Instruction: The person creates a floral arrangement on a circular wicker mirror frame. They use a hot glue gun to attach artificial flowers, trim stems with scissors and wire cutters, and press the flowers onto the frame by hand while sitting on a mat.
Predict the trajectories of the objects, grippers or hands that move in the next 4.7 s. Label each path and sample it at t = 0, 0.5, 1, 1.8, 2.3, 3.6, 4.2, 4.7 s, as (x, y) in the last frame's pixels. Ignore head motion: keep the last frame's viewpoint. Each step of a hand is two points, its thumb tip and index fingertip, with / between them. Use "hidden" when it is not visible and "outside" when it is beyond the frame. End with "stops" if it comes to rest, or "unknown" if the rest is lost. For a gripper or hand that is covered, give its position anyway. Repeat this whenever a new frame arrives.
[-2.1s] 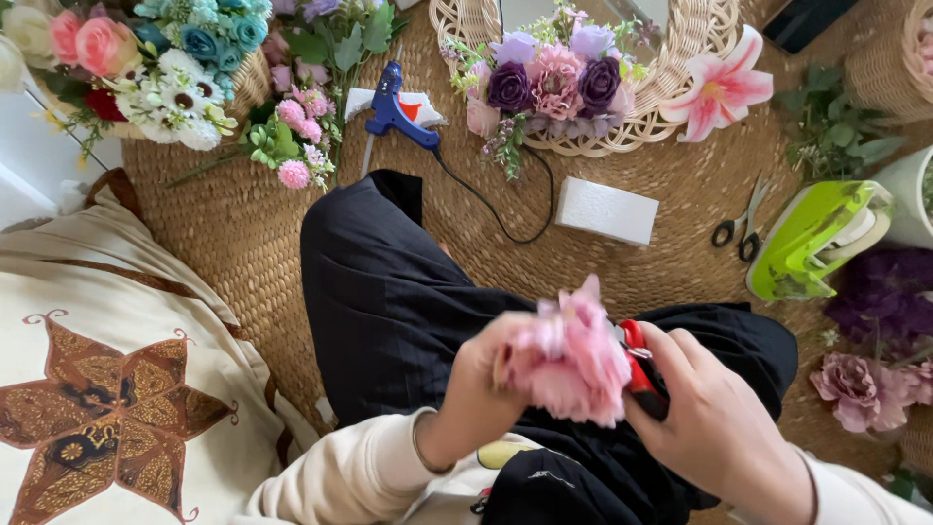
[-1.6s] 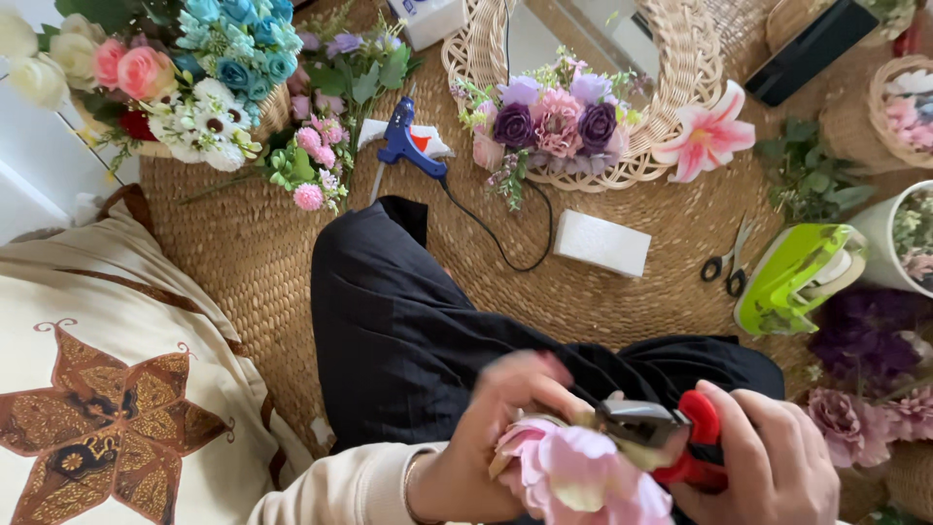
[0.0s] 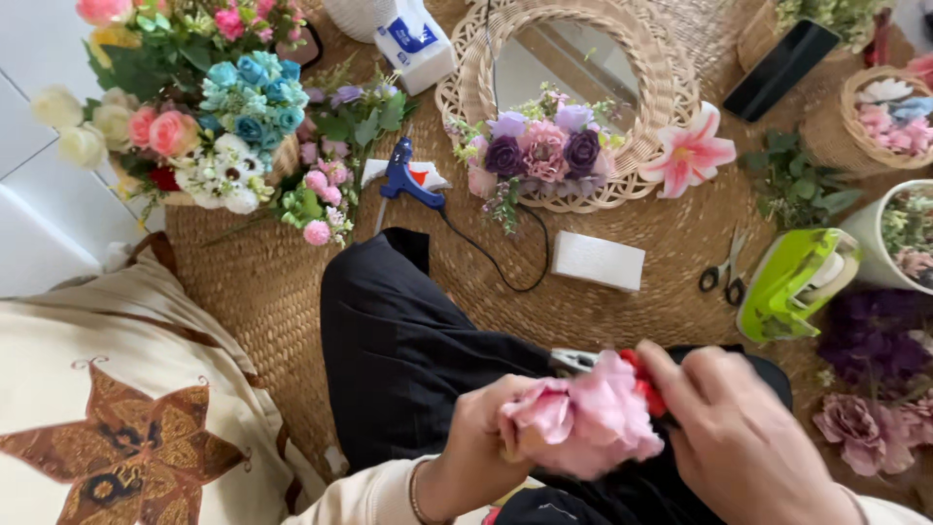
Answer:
pink artificial peony flower: (583, 420) (589, 463) (574, 467) (564, 475) (564, 445) (571, 454) (575, 458) (583, 437)
red-handled wire cutters: (636, 379) hidden hidden (637, 442) (711, 470) (684, 515) stops
left hand: (558, 432)/(556, 393) (528, 489)/(538, 426) (537, 444)/(547, 453) (552, 474)/(564, 431) (559, 491)/(569, 419) (554, 459)/(561, 458) (554, 460)/(565, 463) (556, 453)/(584, 439)

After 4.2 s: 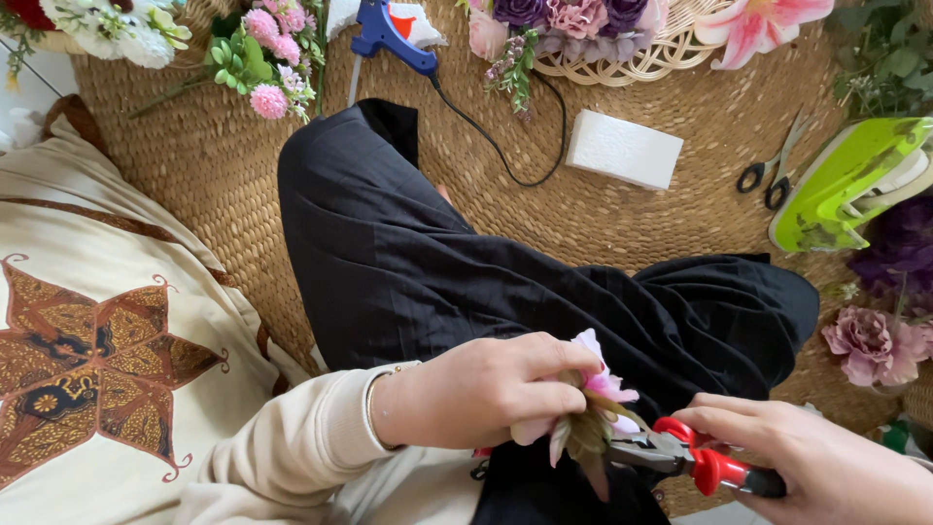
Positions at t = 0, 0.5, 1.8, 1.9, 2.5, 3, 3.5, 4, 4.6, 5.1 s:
pink artificial peony flower: (590, 401) (602, 377) (612, 366) (615, 370) (629, 403) (619, 425) (567, 320) (557, 311) (579, 318) (578, 444)
red-handled wire cutters: (691, 456) (685, 439) (697, 438) (698, 439) (702, 461) (701, 468) (667, 460) (614, 420) (639, 439) (686, 362)
left hand: (565, 402)/(576, 405) (566, 390)/(604, 381) (586, 411)/(596, 406) (578, 410)/(589, 413) (617, 416)/(629, 409) (611, 429)/(612, 435) (586, 360)/(567, 382) (560, 349)/(564, 344) (589, 344)/(586, 335) (589, 442)/(595, 437)
right hand: (704, 478)/(661, 441) (704, 475)/(679, 405) (708, 474)/(685, 403) (712, 479)/(691, 402) (724, 509)/(683, 415) (730, 516)/(697, 434) (684, 486)/(637, 436) (620, 470)/(611, 413) (655, 506)/(630, 427) (654, 378)/(659, 364)

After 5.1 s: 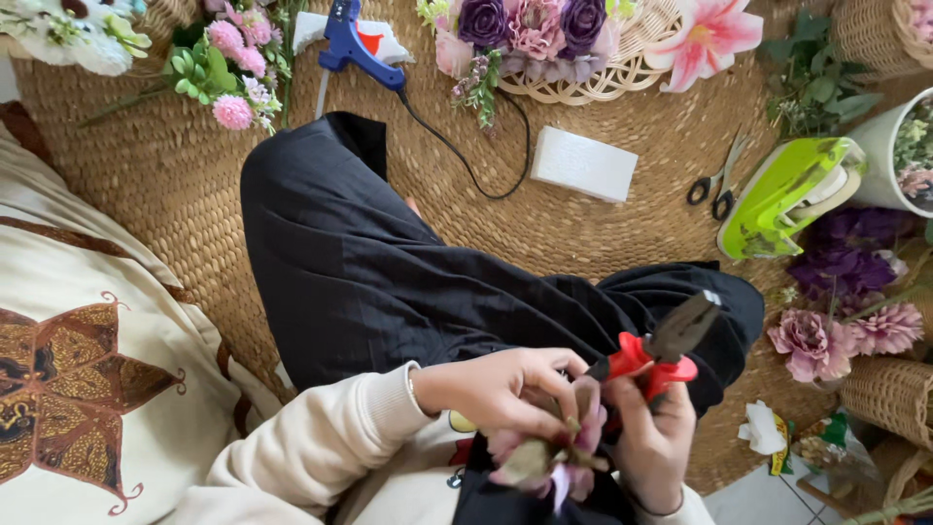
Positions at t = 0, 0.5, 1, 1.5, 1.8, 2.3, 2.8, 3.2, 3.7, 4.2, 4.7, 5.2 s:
pink artificial peony flower: (554, 445) (541, 375) (554, 300) (566, 321) (563, 323) (555, 327) (560, 363) (573, 385) (566, 383) (557, 401) (544, 425) (514, 342)
red-handled wire cutters: (652, 362) (705, 345) (615, 456) (611, 439) (612, 441) (614, 443) (618, 436) (630, 457) (621, 451) (614, 443) (606, 443) (608, 426)
left hand: (564, 441)/(570, 436) (535, 376)/(542, 383) (546, 339)/(558, 326) (565, 369)/(571, 361) (564, 371)/(575, 359) (560, 372)/(554, 374) (551, 384)/(560, 372) (563, 408)/(592, 405) (565, 417)/(587, 390) (553, 419)/(579, 385) (528, 415)/(529, 420) (533, 370)/(539, 359)
right hand: (623, 378)/(627, 365) (665, 373)/(677, 372) (605, 490)/(602, 449) (599, 468)/(582, 402) (600, 459)/(577, 418) (606, 465)/(588, 416) (612, 455)/(587, 411) (617, 472)/(581, 453) (608, 461)/(574, 433) (609, 455)/(579, 413) (614, 459)/(571, 426) (611, 455)/(581, 416)

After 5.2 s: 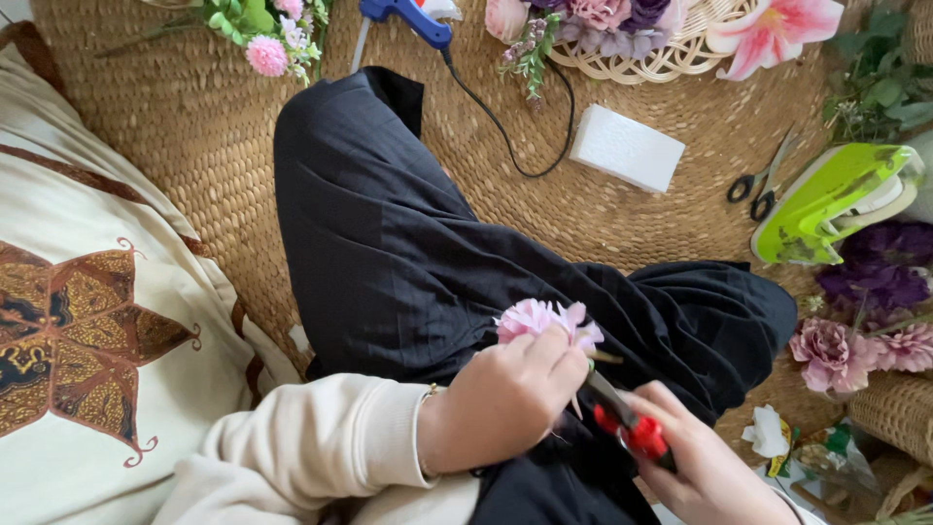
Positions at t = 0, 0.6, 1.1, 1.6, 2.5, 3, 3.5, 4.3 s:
pink artificial peony flower: (551, 332) (560, 297) (578, 326) (582, 291) (575, 307) (576, 268) (593, 282) (588, 279)
red-handled wire cutters: (630, 424) (608, 386) (687, 226) (686, 187) stops
left hand: (570, 364)/(576, 353) (560, 321)/(575, 289) (573, 296)/(577, 299) (577, 283)/(594, 270) (576, 302)/(588, 305) (570, 293)/(592, 269) (583, 305)/(603, 283) (593, 326)/(577, 230)
right hand: (631, 453)/(603, 412) (612, 404)/(620, 401) (674, 243)/(684, 235) (655, 255)/(637, 254) (626, 289)/(602, 273) (591, 297)/(596, 290) (640, 285)/(632, 284) (626, 280)/(624, 278)

